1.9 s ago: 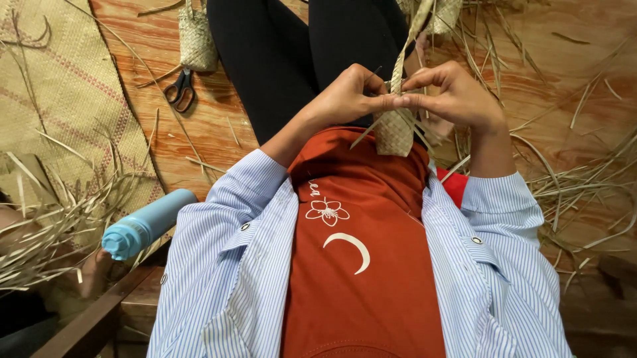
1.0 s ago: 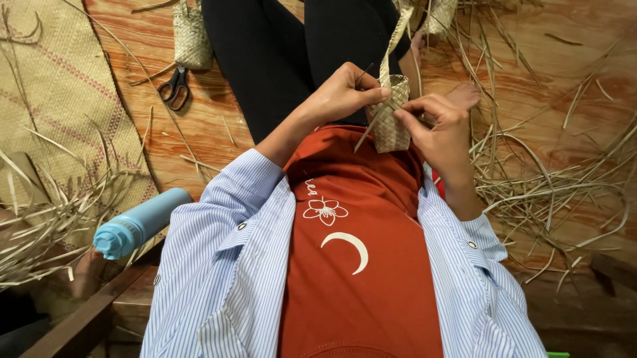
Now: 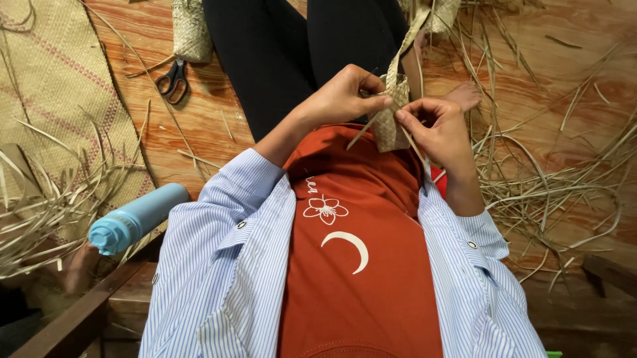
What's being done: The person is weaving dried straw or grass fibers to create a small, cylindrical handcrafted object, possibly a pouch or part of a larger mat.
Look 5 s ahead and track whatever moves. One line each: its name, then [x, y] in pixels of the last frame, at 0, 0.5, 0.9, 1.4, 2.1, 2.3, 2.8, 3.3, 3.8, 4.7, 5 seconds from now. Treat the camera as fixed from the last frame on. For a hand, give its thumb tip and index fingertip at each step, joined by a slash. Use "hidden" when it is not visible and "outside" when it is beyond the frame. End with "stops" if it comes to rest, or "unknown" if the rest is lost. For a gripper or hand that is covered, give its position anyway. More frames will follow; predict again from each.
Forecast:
small woven straw pouch with strap: [391, 117] [394, 117] [396, 105] [391, 112] [393, 116] [392, 116] [396, 122] [397, 116] [395, 113] [386, 113] [390, 110]
left hand: [388, 103]/[383, 110] [387, 98]/[381, 102] [387, 94]/[383, 104] [388, 93]/[375, 107] [388, 100]/[380, 103] [388, 99]/[381, 90] [388, 114]/[398, 100] [389, 108]/[391, 95] [380, 94]/[377, 91] [359, 106]/[382, 101] [380, 103]/[387, 97]
right hand: [398, 116]/[398, 115] [408, 113]/[411, 106] [388, 125]/[387, 116] [400, 116]/[397, 111] [401, 125]/[401, 113] [402, 120]/[399, 115] [401, 120]/[399, 116] [406, 102]/[401, 97] [411, 96]/[399, 90] [383, 117]/[382, 103] [393, 115]/[386, 116]

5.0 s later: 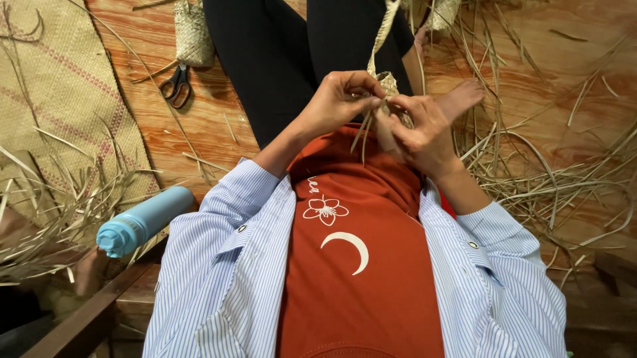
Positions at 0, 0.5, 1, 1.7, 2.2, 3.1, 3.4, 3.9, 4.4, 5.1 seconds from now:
left hand: [379, 103]/[385, 96] [375, 113]/[388, 81] [395, 118]/[406, 69] [380, 122]/[381, 122] [374, 125]/[368, 115] [408, 84]/[402, 77] [415, 96]/[385, 70] [373, 118]/[377, 112] [382, 122]/[386, 117] [376, 119]/[385, 115]
right hand: [392, 114]/[386, 116] [393, 116]/[394, 108] [396, 124]/[400, 93] [413, 113]/[415, 112] [406, 102]/[408, 100] [398, 108]/[393, 89] [397, 106]/[394, 95] [407, 109]/[412, 99] [414, 115]/[420, 107] [414, 113]/[423, 106]

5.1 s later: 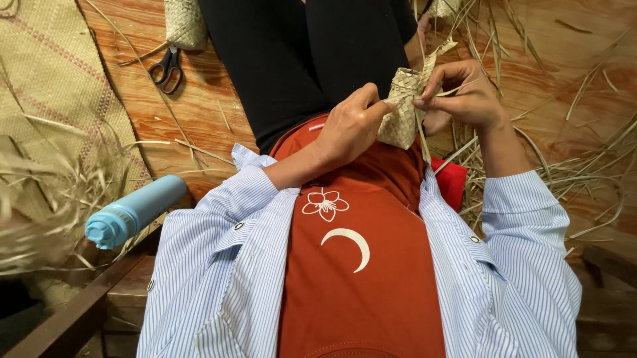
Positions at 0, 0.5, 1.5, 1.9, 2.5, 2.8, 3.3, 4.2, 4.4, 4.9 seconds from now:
small woven straw pouch with strap: [402, 109] [403, 110] [375, 114] [391, 110] [400, 111] stops
thin pink-handled weaving tool: [333, 122] hidden hidden [337, 75] [342, 95] [340, 100] [337, 102] [329, 123] hidden hidden
left hand: [381, 111]/[390, 107] [392, 109]/[396, 104] [379, 107]/[383, 100] [403, 99]/[419, 60] [401, 100]/[401, 102] [402, 98]/[403, 100] [395, 97]/[405, 100] [402, 130]/[399, 102] [402, 132]/[401, 103] [396, 117]/[397, 102]
right hand: [420, 106]/[429, 99] [426, 104]/[436, 96] [419, 121]/[425, 109] [427, 92]/[424, 81] [430, 96]/[436, 100] [428, 95]/[433, 98] [425, 94]/[432, 98] [425, 100]/[431, 88] [422, 99]/[427, 93] [434, 103]/[443, 58]

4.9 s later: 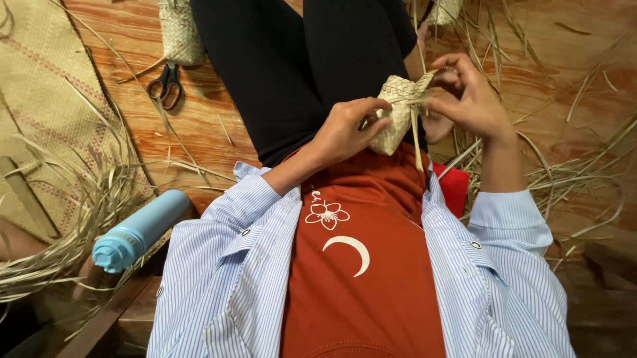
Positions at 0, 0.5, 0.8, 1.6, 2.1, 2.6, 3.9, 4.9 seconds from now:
small woven straw pouch with strap: [393, 115] [392, 119] [392, 119] [389, 121] [383, 123] [386, 117] [374, 93] [368, 94]
left hand: [389, 123]/[389, 108] [393, 120]/[382, 117] [383, 123]/[380, 122] [348, 122]/[345, 125] [371, 126]/[368, 127] [366, 110]/[362, 114] [369, 98]/[371, 89] [386, 94]/[396, 87]
right hand: [426, 108]/[433, 64] [402, 109]/[427, 65] [406, 116]/[429, 72] [406, 113]/[419, 84] [398, 113]/[400, 96] [398, 108]/[399, 79] [393, 92]/[392, 86] [383, 104]/[389, 89]

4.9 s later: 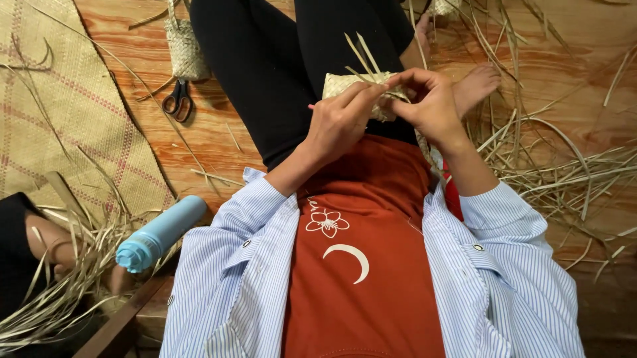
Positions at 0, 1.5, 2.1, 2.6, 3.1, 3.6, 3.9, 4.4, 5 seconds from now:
small woven straw pouch with strap: [364, 94] [359, 91] [359, 89] [362, 87] [359, 86] [361, 85] [365, 84] [365, 85] [376, 86]
thin pink-handled weaving tool: [318, 105] [305, 130] [313, 123] [315, 123] [313, 122] [314, 120] [316, 120] [316, 120] [297, 105]
left hand: [380, 94]/[389, 85] [356, 99]/[360, 105] [363, 99]/[370, 101] [365, 108]/[372, 101] [364, 104]/[373, 98] [370, 97]/[378, 93] [373, 100]/[378, 98] [369, 98]/[380, 96] [353, 91]/[358, 74]
right hand: [382, 102]/[387, 86] [379, 93]/[385, 90] [384, 92]/[385, 91] [396, 69]/[396, 68] [402, 82]/[396, 79] [404, 95]/[407, 94] [409, 97]/[411, 97] [402, 96]/[406, 94] [396, 98]/[404, 96]

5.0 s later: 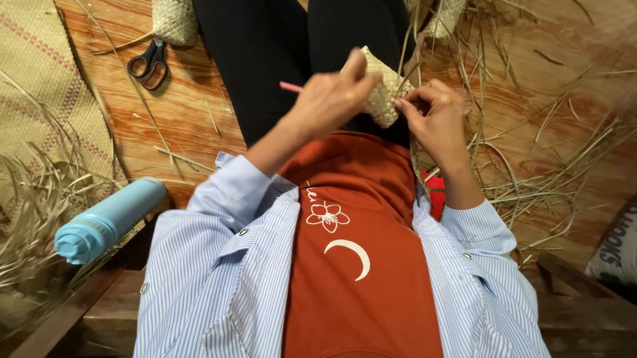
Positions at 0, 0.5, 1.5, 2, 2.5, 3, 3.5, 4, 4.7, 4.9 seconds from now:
small woven straw pouch with strap: [381, 87] [381, 96] [389, 97] [390, 97] [387, 97] [393, 94] [385, 106] [380, 98] stops
thin pink-handled weaving tool: [300, 89] [304, 87] [314, 101] [311, 104] [313, 105] [306, 119] [298, 136] [323, 122] [331, 116] [331, 118]
left hand: [359, 87]/[369, 71] [359, 105]/[374, 66] [389, 111]/[380, 69] [382, 105]/[378, 71] [388, 105]/[381, 70] [389, 100]/[378, 75] [369, 104]/[357, 106] [376, 113]/[389, 106] [381, 109]/[394, 105] [383, 107]/[395, 103]
right hand: [396, 103]/[404, 103] [412, 102]/[412, 97] [412, 100]/[417, 100] [416, 103]/[417, 98] [413, 94]/[416, 96] [415, 104]/[436, 92] [414, 105]/[420, 90] [403, 107]/[411, 89] stops

